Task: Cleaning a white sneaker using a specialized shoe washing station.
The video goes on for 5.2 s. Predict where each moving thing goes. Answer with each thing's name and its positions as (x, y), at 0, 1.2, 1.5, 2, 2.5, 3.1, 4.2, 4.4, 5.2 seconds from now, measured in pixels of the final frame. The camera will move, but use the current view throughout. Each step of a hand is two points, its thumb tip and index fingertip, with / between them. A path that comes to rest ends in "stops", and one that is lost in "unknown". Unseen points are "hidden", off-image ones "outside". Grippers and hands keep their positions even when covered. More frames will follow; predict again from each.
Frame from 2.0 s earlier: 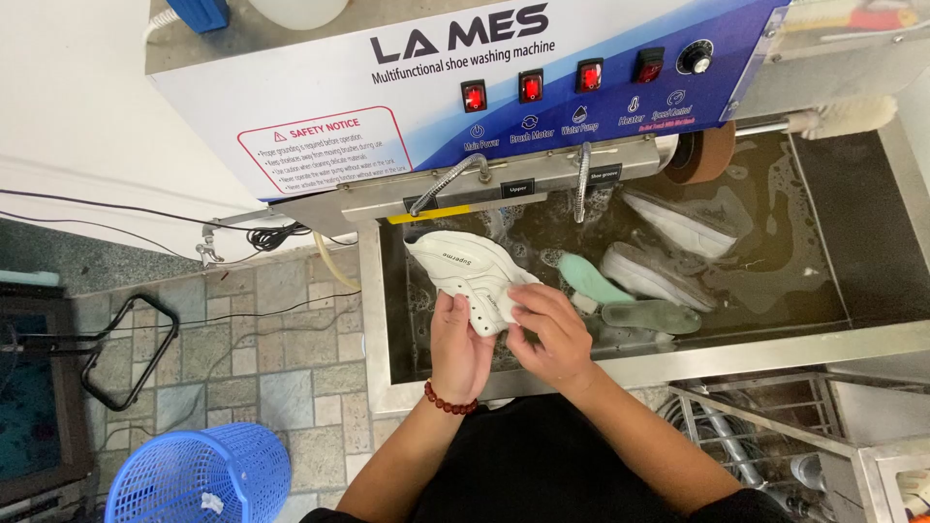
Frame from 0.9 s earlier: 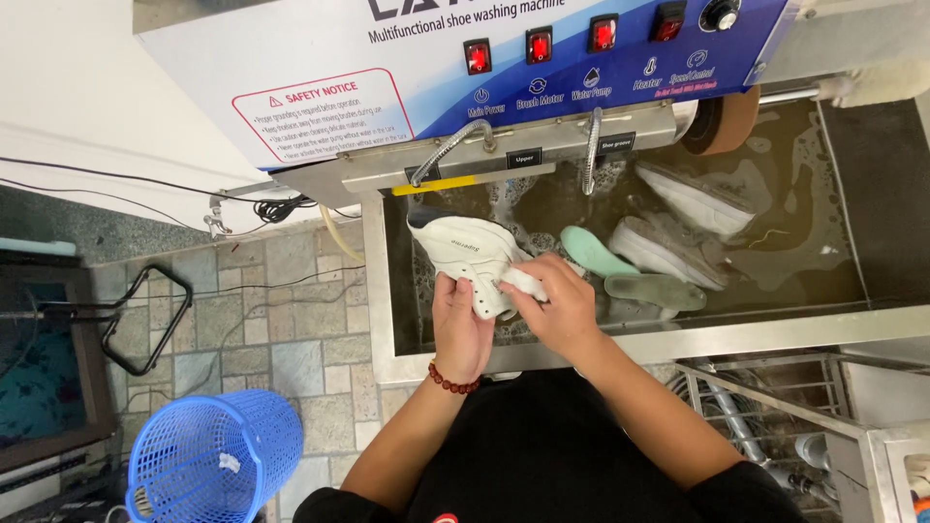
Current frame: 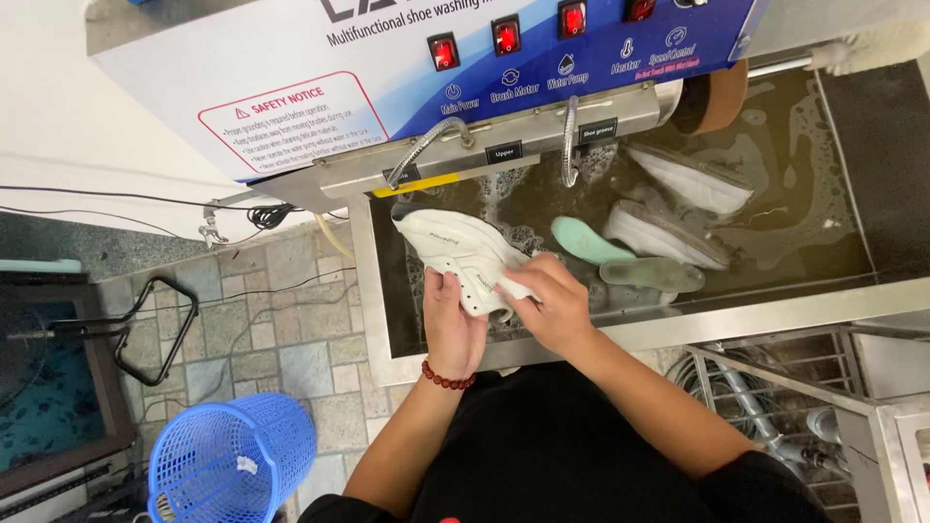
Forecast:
white sneaker: (465, 253) (455, 251) (458, 258) (460, 264) (464, 267) (457, 256) (469, 252) (462, 246) (434, 256)
small white sponge: (516, 286) (499, 267) (497, 273) (488, 295) (510, 268) (490, 253) (477, 262) (476, 292) (475, 308)
left hand: (448, 272)/(456, 252) (441, 272)/(452, 240) (448, 279)/(462, 252) (442, 286)/(465, 264) (464, 290)/(482, 269) (462, 276)/(479, 270) (476, 305)/(494, 265) (437, 287)/(473, 251) (399, 305)/(426, 249)
right hand: (498, 290)/(507, 272) (496, 281)/(508, 255) (493, 285)/(504, 265) (487, 303)/(496, 285) (518, 290)/(520, 255) (487, 268)/(496, 248) (481, 279)/(471, 271) (485, 306)/(478, 291) (480, 323)/(476, 308)

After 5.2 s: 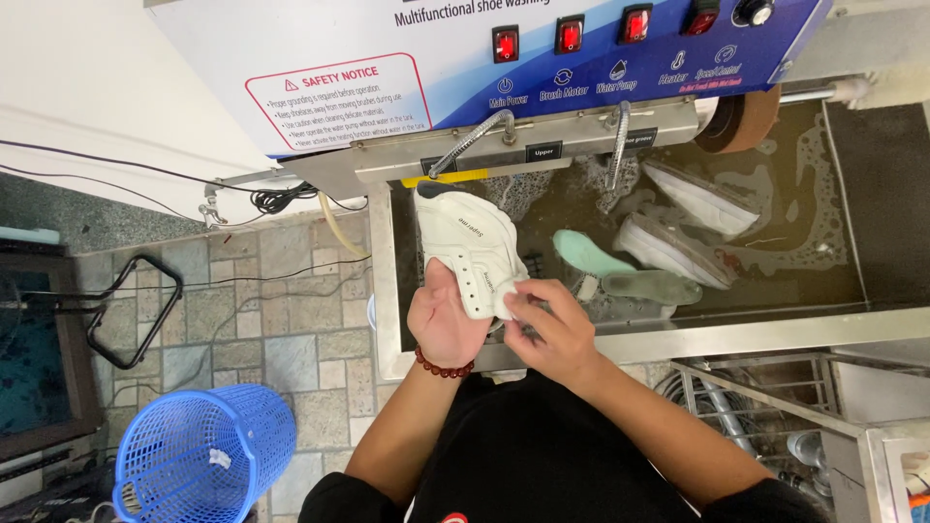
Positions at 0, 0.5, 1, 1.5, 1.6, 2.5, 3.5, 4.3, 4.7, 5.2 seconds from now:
small white sponge: (507, 299) (512, 298) (505, 306) (518, 274) (514, 273) (506, 305) (499, 301) (566, 278) (506, 314) (529, 284)
left hand: (435, 289)/(464, 237) (429, 295)/(455, 225) (415, 282)/(458, 232) (415, 290)/(487, 232) (423, 289)/(499, 251) (395, 280)/(470, 233) (388, 261)/(435, 210) (485, 296)/(485, 254) (460, 274)/(507, 271) (450, 274)/(492, 254)
right hand: (509, 314)/(510, 299) (513, 312)/(510, 299) (511, 319)/(507, 309) (538, 282)/(540, 250) (541, 279)/(532, 254) (495, 316)/(501, 298) (500, 312)/(503, 304) (558, 286)/(578, 242) (511, 318)/(498, 295) (519, 297)/(530, 267)

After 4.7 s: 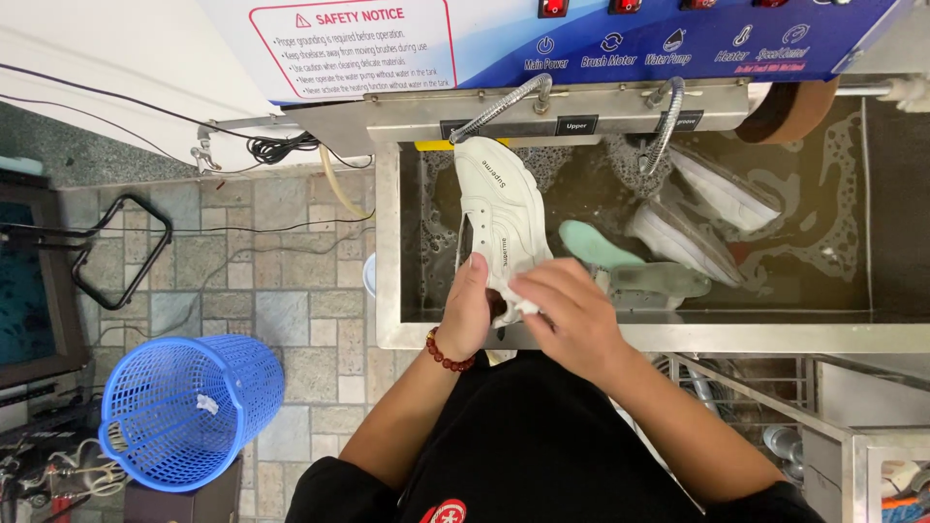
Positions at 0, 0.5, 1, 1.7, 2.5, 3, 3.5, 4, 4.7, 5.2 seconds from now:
white sneaker: (503, 221) (494, 227) (492, 226) (472, 239) (464, 230) (469, 238) (470, 243) (468, 245) (473, 241) (467, 229)
small white sponge: (522, 301) (550, 272) (539, 261) (610, 266) (530, 268) (586, 280) (571, 286) (568, 290) (584, 287) (559, 268)
left hand: (474, 253)/(522, 252) (464, 251)/(509, 233) (477, 267)/(513, 241) (481, 284)/(481, 234) (498, 273)/(500, 251) (510, 291)/(511, 262) (537, 303)/(534, 278) (534, 291)/(525, 269) (529, 289)/(520, 263) (522, 268)/(502, 246)
right hand: (525, 305)/(517, 281) (537, 284)/(553, 254) (523, 266)/(542, 239) (599, 268)/(622, 237) (529, 295)/(530, 276) (590, 300)/(601, 267) (562, 306)/(591, 274) (556, 294)/(588, 274) (576, 302)/(593, 275) (548, 267)/(561, 249)

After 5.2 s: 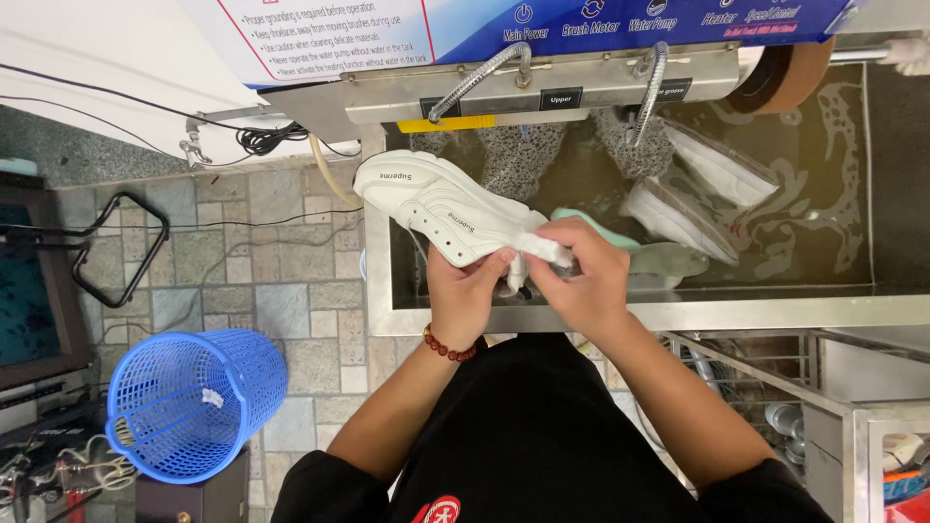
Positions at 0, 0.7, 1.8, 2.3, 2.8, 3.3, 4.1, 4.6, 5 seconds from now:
white sneaker: (448, 212) (448, 209) (463, 209) (485, 214) (483, 210) (476, 204) (492, 215) (496, 225) (488, 229)
small white sponge: (542, 248) (536, 241) (526, 222) (514, 258) (509, 239) (501, 232) (532, 239) (524, 241) (532, 246)
left hand: (505, 250)/(485, 228) (495, 242)/(477, 223) (468, 233)/(476, 237) (495, 241)/(498, 213) (481, 231)/(486, 242) (480, 229)/(489, 211) (463, 232)/(477, 201) (460, 245)/(481, 210) (460, 242)/(472, 209)
right hand: (531, 247)/(543, 228) (524, 242)/(531, 222) (514, 229)/(524, 211) (526, 266)/(510, 251) (519, 248)/(505, 232) (508, 240)/(505, 215) (534, 245)/(537, 224) (520, 248)/(527, 223) (524, 249)/(535, 230)

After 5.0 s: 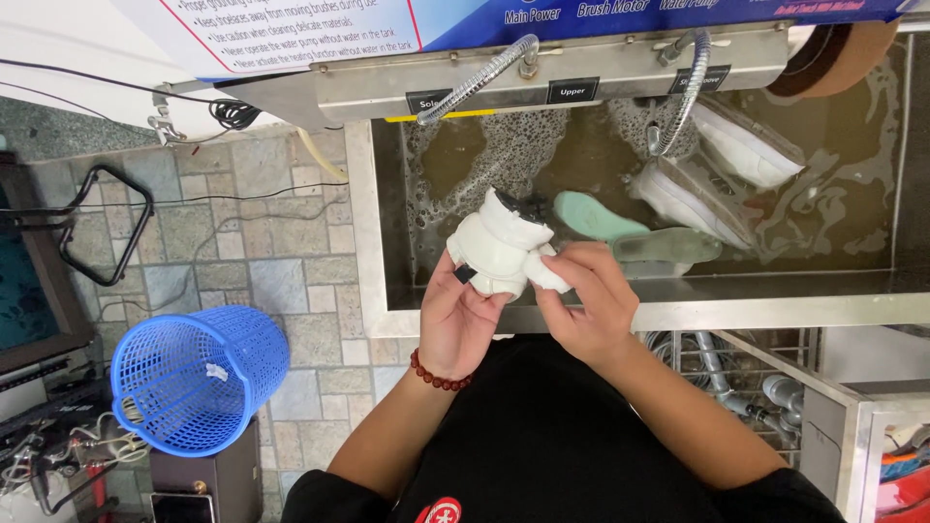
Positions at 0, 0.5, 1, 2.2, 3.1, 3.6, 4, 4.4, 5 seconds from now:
white sneaker: (497, 245) (497, 244) (473, 267) (478, 255) (507, 233) stops
small white sponge: (546, 270) (537, 288) (566, 291) (542, 290) (527, 287) (512, 307) (518, 286) (516, 293) (521, 298)
left hand: (466, 262)/(479, 221) (499, 291)/(513, 276) (532, 315)/(529, 304) (531, 305)/(523, 305) (484, 282)/(492, 249) (470, 270)/(485, 258) (505, 273)/(519, 282) (495, 273)/(511, 274) (483, 276)/(504, 287)
right hand: (537, 271)/(550, 255) (542, 291)/(546, 270) (559, 288)/(564, 270) (541, 301)/(545, 278) (534, 295)/(529, 275) (519, 312)/(521, 294) (531, 294)/(526, 274) (529, 301)/(518, 277) (526, 300)/(525, 280)

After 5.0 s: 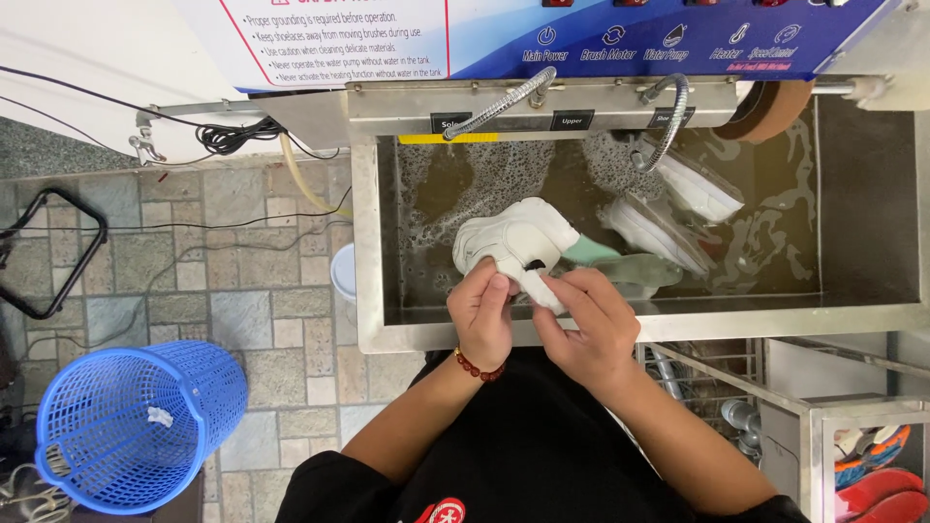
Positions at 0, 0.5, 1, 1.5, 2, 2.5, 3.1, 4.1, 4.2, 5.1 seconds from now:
white sneaker: (514, 237) (515, 237) (510, 238) (523, 283) (529, 289) (530, 292) (530, 297) (525, 303) (520, 301) (681, 339)
small white sponge: (539, 291) (541, 298) (540, 303) (534, 265) (545, 260) (542, 255) (545, 267) (549, 273) (538, 289) (709, 314)
left hand: (498, 277)/(515, 288) (495, 267)/(512, 262) (485, 270)/(501, 263) (512, 286)/(507, 277) (525, 295)/(520, 277) (530, 294)/(528, 271) (516, 302)/(515, 284) (509, 306)/(505, 292) (516, 300)/(513, 285) (688, 331)/(682, 307)
right hand: (541, 294)/(544, 272) (542, 308)/(540, 285) (540, 306)/(543, 286) (550, 278)/(544, 260) (546, 278)/(546, 261) (545, 270)/(543, 258) (553, 283)/(552, 263) (551, 295)/(556, 279) (547, 298)/(554, 283) (701, 325)/(717, 316)

